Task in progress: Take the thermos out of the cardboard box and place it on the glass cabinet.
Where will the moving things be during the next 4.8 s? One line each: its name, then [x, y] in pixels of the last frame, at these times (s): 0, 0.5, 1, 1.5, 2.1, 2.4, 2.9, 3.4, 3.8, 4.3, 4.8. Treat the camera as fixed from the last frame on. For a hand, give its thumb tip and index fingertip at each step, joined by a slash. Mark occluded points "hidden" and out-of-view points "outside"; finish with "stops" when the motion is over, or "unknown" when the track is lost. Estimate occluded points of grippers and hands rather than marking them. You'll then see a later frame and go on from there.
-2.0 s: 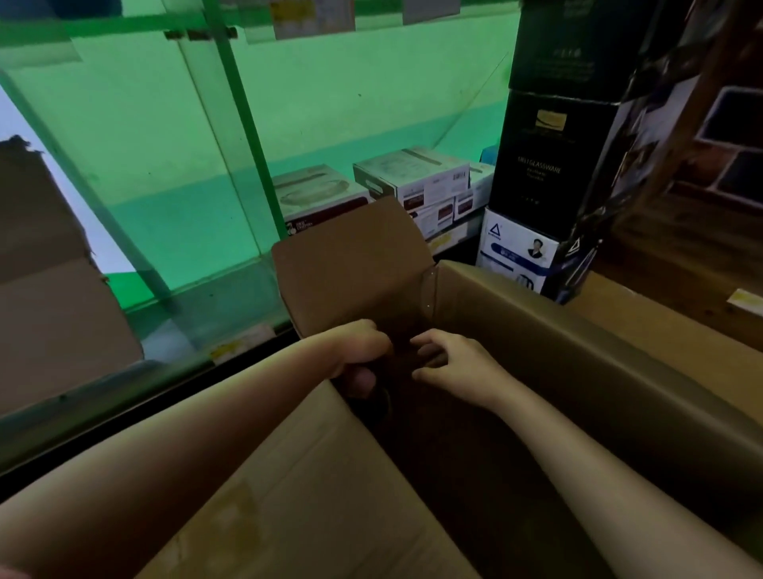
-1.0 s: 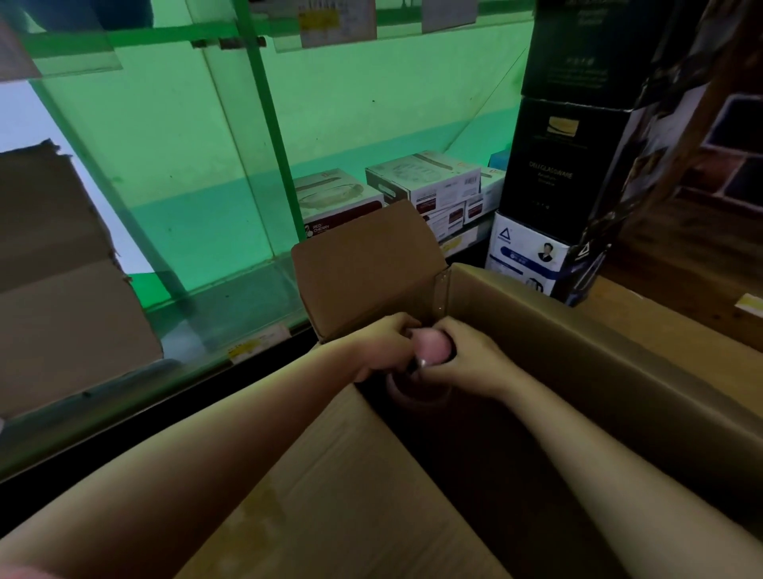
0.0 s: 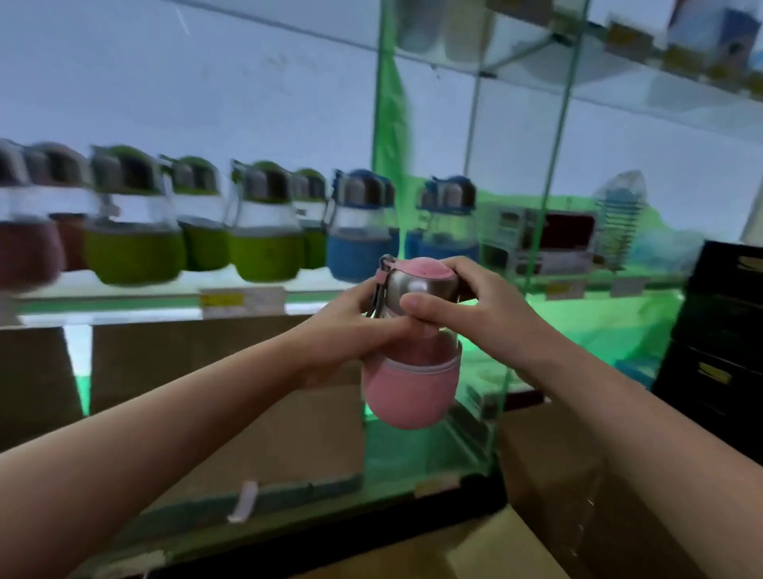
pink-sleeved glass thermos: [412, 344] outside outside outside outside outside hidden hidden hidden hidden hidden
left hand: [434, 333]/[433, 287] outside outside outside outside [139, 102]/[121, 75] [342, 152]/[344, 128] [397, 158]/[399, 134] [414, 155]/[412, 135] [431, 166]/[434, 139] [453, 222]/[435, 194]
right hand: [399, 301]/[411, 277] outside outside outside outside [140, 113]/[162, 102] [321, 139]/[332, 126] [389, 145]/[407, 133] [419, 151]/[431, 139] [453, 161]/[448, 156] [447, 192]/[442, 182]

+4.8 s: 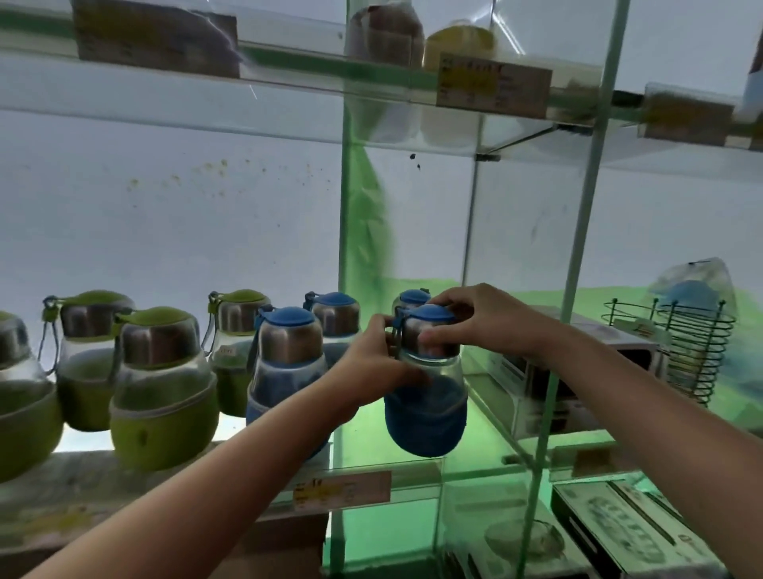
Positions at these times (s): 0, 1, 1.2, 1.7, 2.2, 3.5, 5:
left hand: [430, 378]/[411, 327] [441, 352]/[419, 320] [439, 355]/[415, 327] [440, 358]/[416, 327] [441, 356]/[418, 325] [439, 358]/[433, 327] [419, 370]/[398, 323]
right hand: [417, 340]/[418, 316] [416, 287]/[408, 285] [405, 291]/[405, 289] [402, 292]/[407, 290] [403, 295]/[402, 290] [407, 317]/[398, 294] [401, 313]/[389, 292]

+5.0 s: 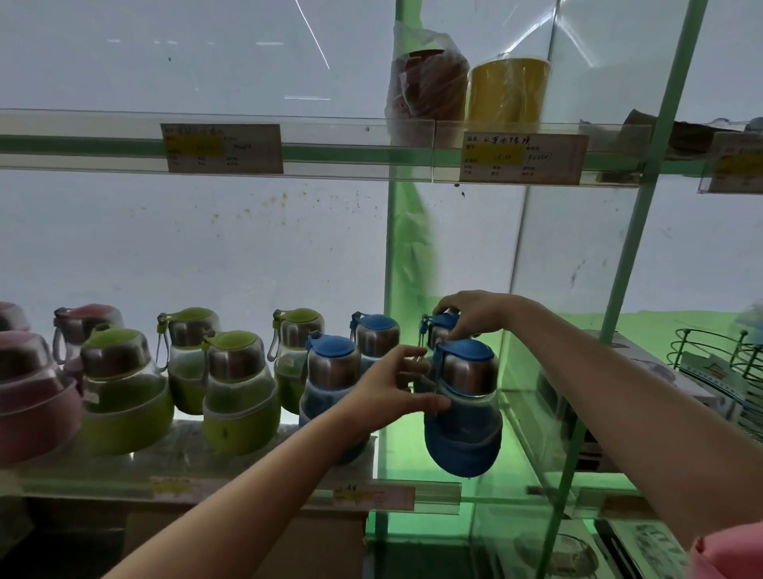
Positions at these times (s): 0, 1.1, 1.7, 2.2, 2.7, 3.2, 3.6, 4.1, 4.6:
green-sleeved glass thermos: [240, 392] [240, 392] [240, 392] [240, 392] [240, 392] [241, 392] [250, 396] [271, 402] [264, 401]
green-sleeved glass thermos: [296, 358] [296, 358] [296, 358] [296, 358] [296, 358] [291, 361] [282, 356] [270, 338] [259, 334]
blue-sleeved glass thermos: [333, 392] [332, 400] [363, 405] [367, 405] [354, 399] stops
blue-sleeved glass thermos: [376, 346] [377, 365] [378, 337] [369, 335] [343, 353] stops
blue-sleeved glass thermos: [442, 340] [420, 355] stops
left hand: [445, 404]/[432, 352] [341, 422]/[327, 347] [384, 431]/[343, 365] [392, 428]/[337, 357] [350, 409]/[316, 355] [241, 392]/[213, 354] [258, 418]/[235, 372] [282, 426]/[238, 375] [264, 427]/[217, 371]
right hand: [440, 337]/[431, 311] [366, 347]/[373, 318] [371, 343]/[368, 317] [370, 341]/[362, 314] [347, 329]/[346, 291] [283, 334]/[295, 306] [277, 338]/[282, 309] [272, 335]/[274, 309] [259, 333]/[269, 303]

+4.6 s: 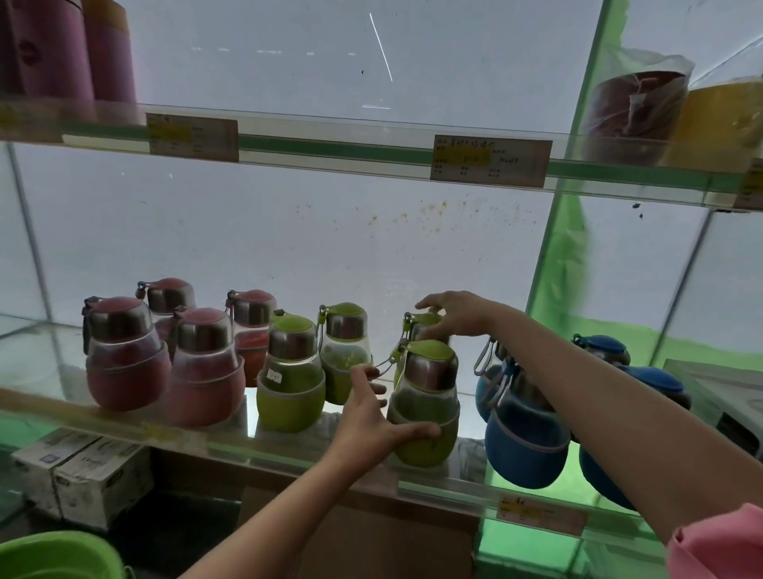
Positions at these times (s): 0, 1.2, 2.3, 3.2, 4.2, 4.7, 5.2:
pink-sleeved glass thermos: [125, 355] [125, 355] [125, 355] [125, 355] [125, 355] [131, 354] [142, 357]
pink-sleeved glass thermos: [167, 316] [167, 316] [167, 316] [167, 316] [167, 316] [167, 316] [164, 300]
pink-sleeved glass thermos: [252, 335] [252, 335] [252, 335] [253, 336] [264, 312] [265, 320] [265, 320]
green-sleeved glass thermos: [291, 374] [307, 382] [301, 383] [275, 369] stops
green-sleeved glass thermos: [345, 352] [347, 348] [334, 328] [319, 332] stops
green-sleeved glass thermos: [424, 402] [406, 395] stops
green-sleeved glass thermos: [427, 337] [405, 356] stops
left hand: [440, 429]/[384, 367] [331, 410]/[267, 353] [305, 423]/[287, 374] [212, 379]/[179, 333] [203, 378]/[177, 330] [131, 365]/[94, 337] [140, 370]/[127, 337]
right hand: [413, 335]/[413, 306] [334, 331]/[338, 302] [329, 323]/[332, 300] [232, 310]/[249, 283] [235, 312]/[251, 292] [202, 300]/[222, 274] [152, 304]/[165, 272]

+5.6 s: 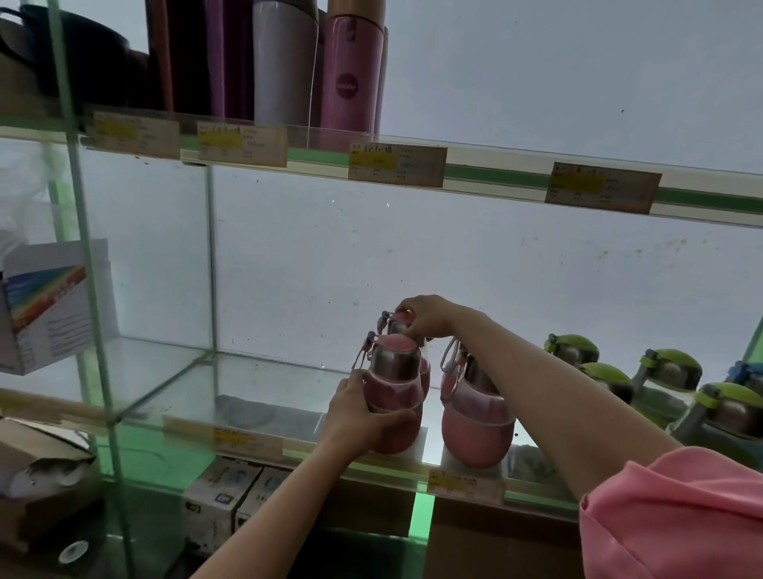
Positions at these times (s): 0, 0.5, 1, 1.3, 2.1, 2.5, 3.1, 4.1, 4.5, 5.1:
pink-sleeved glass thermos: [408, 334] [394, 332] [403, 353] stops
green-sleeved glass thermos: [602, 388] [602, 388] [602, 388] [602, 388] [602, 388] [601, 423] [597, 425] [597, 424] [598, 425] [588, 421]
green-sleeved glass thermos: [724, 430] [724, 430] [724, 430] [724, 430] [724, 430] [739, 451] [720, 448] [709, 444] stops
left hand: [415, 413]/[378, 376] [417, 414]/[379, 377] [420, 405]/[348, 369] [495, 410]/[437, 365] [661, 453]/[584, 384] [637, 464]/[564, 389] [641, 470]/[563, 391] [648, 474]/[578, 420] [678, 482]/[581, 441] [647, 472]/[591, 441]
right hand: [398, 337]/[397, 318] [389, 334]/[389, 312] [484, 318]/[471, 290] [586, 334]/[564, 311] outside [729, 432]/[733, 385] [702, 477]/[717, 415] [702, 481]/[721, 423] outside outside

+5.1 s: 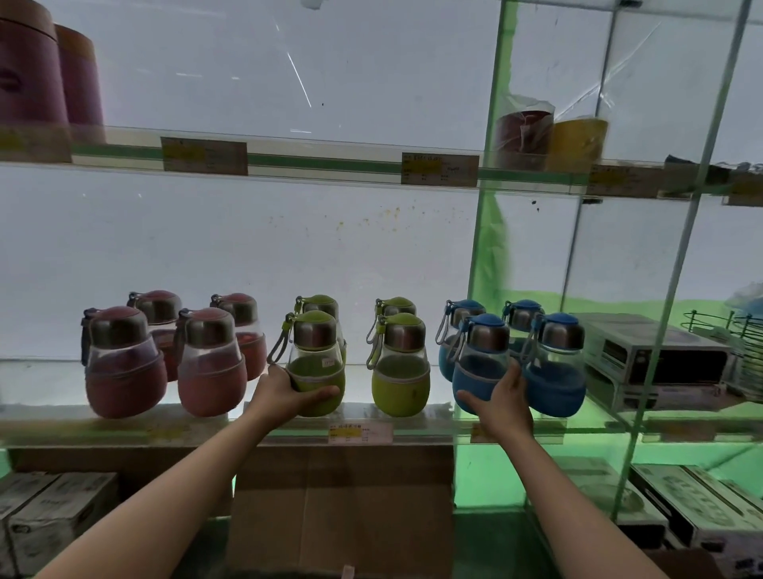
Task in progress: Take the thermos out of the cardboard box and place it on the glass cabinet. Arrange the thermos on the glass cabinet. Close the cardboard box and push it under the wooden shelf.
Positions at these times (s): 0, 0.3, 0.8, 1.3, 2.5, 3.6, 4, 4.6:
left hand: [335, 392]/[313, 378] [338, 387]/[286, 380] [389, 372]/[362, 361] [615, 539]/[601, 524] unknown
right hand: [458, 392]/[511, 357] [459, 392]/[512, 356] [502, 407]/[532, 369] [673, 552]/[673, 534] unknown

